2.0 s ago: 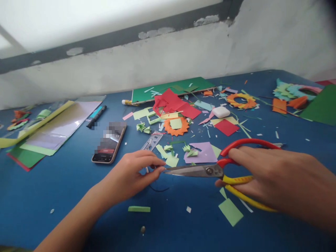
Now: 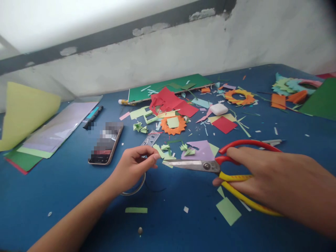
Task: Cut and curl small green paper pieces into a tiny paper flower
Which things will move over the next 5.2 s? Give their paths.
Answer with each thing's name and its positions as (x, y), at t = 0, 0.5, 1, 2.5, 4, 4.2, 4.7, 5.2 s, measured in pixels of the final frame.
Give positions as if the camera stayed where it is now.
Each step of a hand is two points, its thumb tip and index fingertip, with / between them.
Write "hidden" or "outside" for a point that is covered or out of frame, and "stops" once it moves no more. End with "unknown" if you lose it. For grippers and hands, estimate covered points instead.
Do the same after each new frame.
tiny strip of white tape: (159, 155) (159, 154) (153, 147) hidden (151, 138) (150, 138) (148, 138) hidden
left hand: (159, 155)/(159, 162) (160, 154)/(151, 161) (155, 148)/(154, 151) (150, 144)/(149, 163) (150, 142)/(153, 138) (146, 138)/(148, 154) (147, 138)/(150, 141) (147, 139)/(145, 144)
right hand: (219, 173)/(224, 154) (215, 173)/(220, 156) (216, 176)/(218, 155) (215, 179)/(218, 162) (217, 180)/(217, 163) (217, 180)/(217, 164) (218, 181)/(218, 164) (219, 182)/(218, 166)

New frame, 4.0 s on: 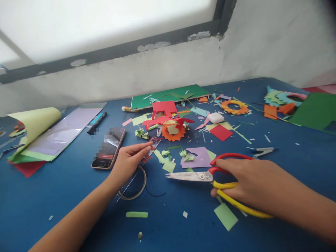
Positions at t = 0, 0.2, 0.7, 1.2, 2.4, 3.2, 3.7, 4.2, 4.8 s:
red and yellow handled scissors: (213, 177) (213, 177) (213, 178) (212, 178) (212, 178) (200, 187) (198, 185) (197, 189) (196, 199)
left hand: (152, 147)/(154, 144) (148, 144)/(150, 159) (149, 144)/(151, 146) (149, 144)/(147, 149) (154, 154)/(154, 140) (177, 197)/(192, 166) (190, 192)/(195, 171) (189, 194)/(197, 196) (193, 203)/(181, 210)
right hand: (215, 186)/(215, 170) (215, 185)/(215, 170) (216, 187)/(216, 171) (217, 188)/(216, 172) (216, 189)/(216, 173) (193, 202)/(199, 194) (193, 198)/(194, 191) (192, 194)/(200, 195) (196, 197)/(199, 199)

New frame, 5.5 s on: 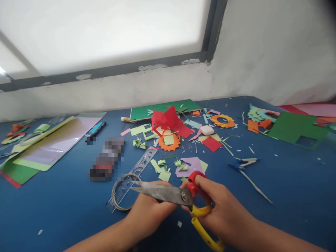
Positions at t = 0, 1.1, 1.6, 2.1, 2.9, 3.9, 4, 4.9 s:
red and yellow handled scissors: (190, 198) (202, 180) (200, 183) (199, 183) (203, 180) (193, 183) (195, 181) (208, 153)
left hand: (180, 199)/(177, 203) (160, 181)/(167, 180) (160, 184)/(166, 190) (161, 185)/(166, 192) (166, 186)/(166, 198) (156, 178)/(166, 175) (153, 176)/(161, 173) (181, 212)/(181, 180)
right hand: (189, 203)/(193, 201) (194, 189)/(212, 181) (192, 199)/(209, 181) (192, 194)/(209, 182) (196, 189)/(213, 176) (189, 187)/(203, 177) (190, 184)/(204, 174) (193, 195)/(188, 196)

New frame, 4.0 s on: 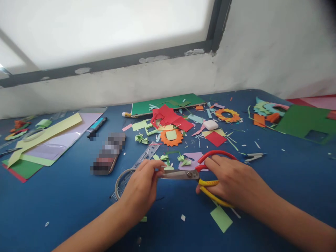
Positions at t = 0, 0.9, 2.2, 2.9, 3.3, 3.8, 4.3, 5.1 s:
red and yellow handled scissors: (198, 176) (211, 149) stops
left hand: (156, 171)/(164, 168) (186, 207)/(185, 175) (187, 175)/(190, 170) (197, 182)/(192, 170) (196, 180)/(188, 167) (190, 172)/(185, 167) (186, 173)/(190, 165) (189, 175)/(189, 170)
right hand: (194, 179)/(208, 169) (197, 189)/(192, 191) (194, 176)/(192, 173) (196, 175)/(202, 173) (195, 175)/(206, 167) (201, 181)/(190, 176) (202, 188)/(187, 177) (198, 191)/(184, 175)

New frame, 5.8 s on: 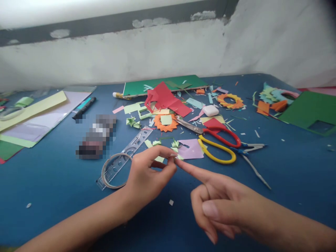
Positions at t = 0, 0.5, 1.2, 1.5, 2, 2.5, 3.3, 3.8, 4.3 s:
small curled light green paper piece: (175, 157) (176, 157) (177, 156) (177, 156) (176, 156) (175, 157) (185, 171) (186, 173) hidden
tiny strip of white tape: (174, 155) (173, 151) (174, 153) (174, 152) hidden hidden (183, 169) (184, 173) (187, 175)
left hand: (171, 158)/(176, 156) (171, 155)/(176, 153) (173, 157)/(178, 156) (174, 157)/(178, 154) (171, 159)/(178, 155) (168, 158)/(174, 155) (179, 173)/(189, 170) (180, 175)/(191, 175) (183, 180)/(194, 178)
right hand: (193, 203)/(176, 161) (189, 203)/(176, 163) (185, 206)/(172, 162) (185, 205)/(172, 163) (185, 205)/(172, 162) (185, 213)/(175, 168) (184, 172)/(181, 168) (187, 171)/(182, 171) (193, 175)/(189, 176)

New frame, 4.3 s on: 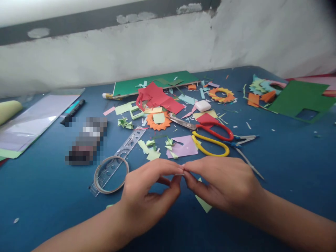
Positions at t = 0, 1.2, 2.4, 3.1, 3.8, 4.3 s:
small curled light green paper piece: hidden (184, 170) (180, 169) (178, 167) (180, 176) (183, 179)
tiny strip of white tape: (180, 174) (175, 166) (176, 165) (175, 161) hidden hidden
left hand: (176, 180)/(186, 177) (178, 173)/(182, 168) (181, 171)/(181, 167) (177, 171)/(180, 165) (180, 173)/(185, 167) (186, 179)/(191, 163)
right hand: (186, 174)/(182, 175) (188, 168)/(184, 175) (184, 172)/(184, 180) (184, 171)/(183, 178) (184, 163)/(180, 162) (186, 161)/(186, 166)

